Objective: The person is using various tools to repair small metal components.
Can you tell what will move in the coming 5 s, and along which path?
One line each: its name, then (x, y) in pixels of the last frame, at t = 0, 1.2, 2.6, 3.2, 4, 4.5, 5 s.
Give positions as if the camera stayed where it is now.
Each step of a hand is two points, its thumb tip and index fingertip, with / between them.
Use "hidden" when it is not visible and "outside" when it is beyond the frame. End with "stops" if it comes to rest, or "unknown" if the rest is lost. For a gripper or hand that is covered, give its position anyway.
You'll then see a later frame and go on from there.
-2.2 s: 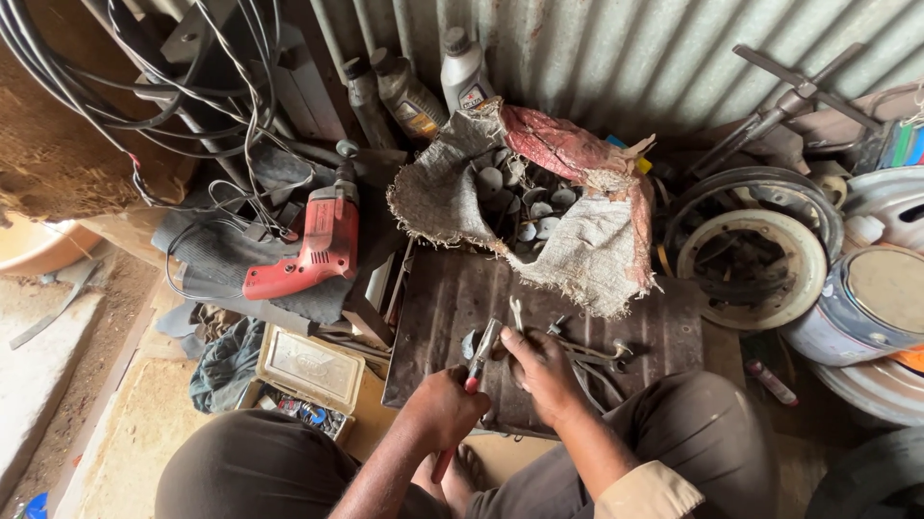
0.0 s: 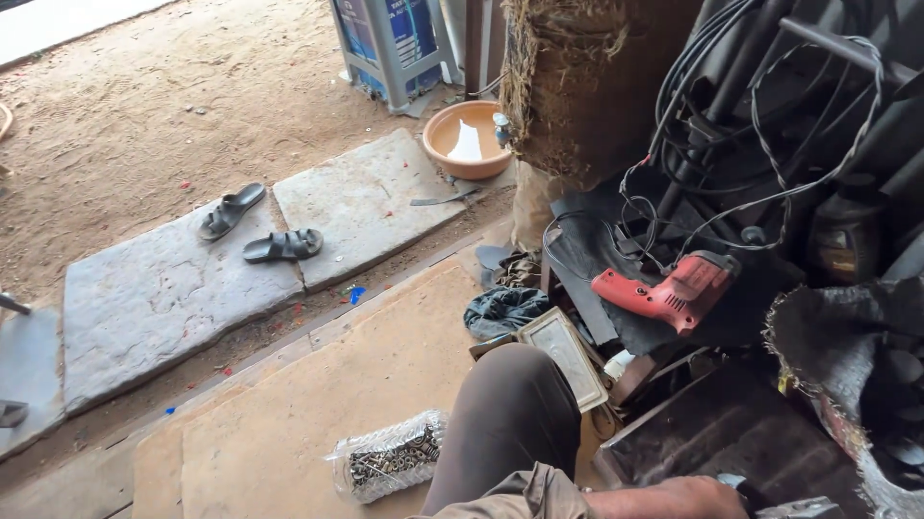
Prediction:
red-handled pliers: (772, 512) (692, 511) stops
small steel wrench: hidden (811, 518) outside hidden hidden hidden hidden
left hand: (702, 508)/(686, 501) outside outside outside outside/(681, 515) outside/(680, 516) outside/(686, 512)
right hand: outside/(860, 494) (767, 511)/(770, 509) (786, 509)/(782, 503) (800, 507)/(772, 500) outside/(799, 501) outside/(812, 503) outside/(783, 500)

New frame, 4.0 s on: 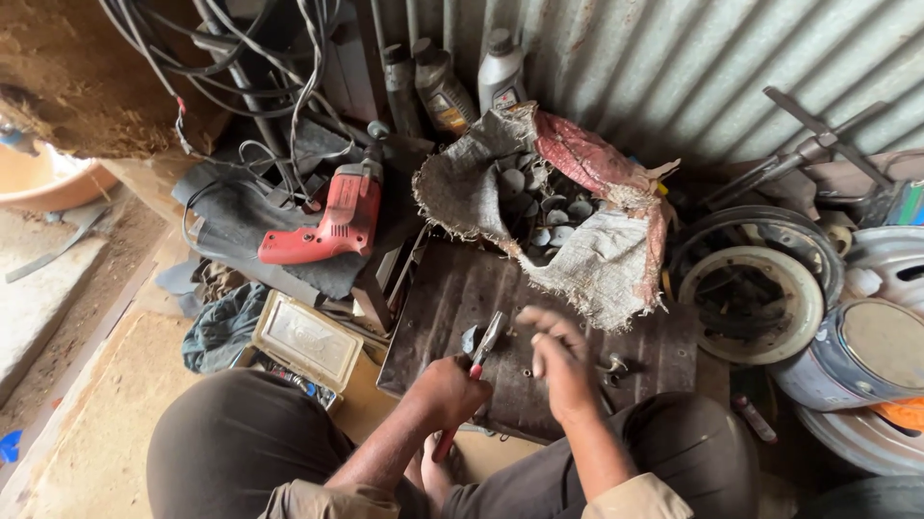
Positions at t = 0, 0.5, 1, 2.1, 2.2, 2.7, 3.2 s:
red-handled pliers: (471, 379) (470, 380) (471, 381) (470, 380) (470, 380) (471, 382) (434, 347)
left hand: (482, 387)/(469, 391) (482, 386)/(467, 393) (484, 386)/(470, 386) (483, 384)/(466, 388) (482, 384)/(466, 386) (484, 390)/(473, 397) (455, 351)/(442, 354)
right hand: (536, 342)/(523, 320) (541, 341)/(528, 317) (527, 337)/(516, 327) (525, 325)/(523, 328) (520, 330)/(517, 329) (508, 336)/(513, 328) (521, 333)/(526, 320)

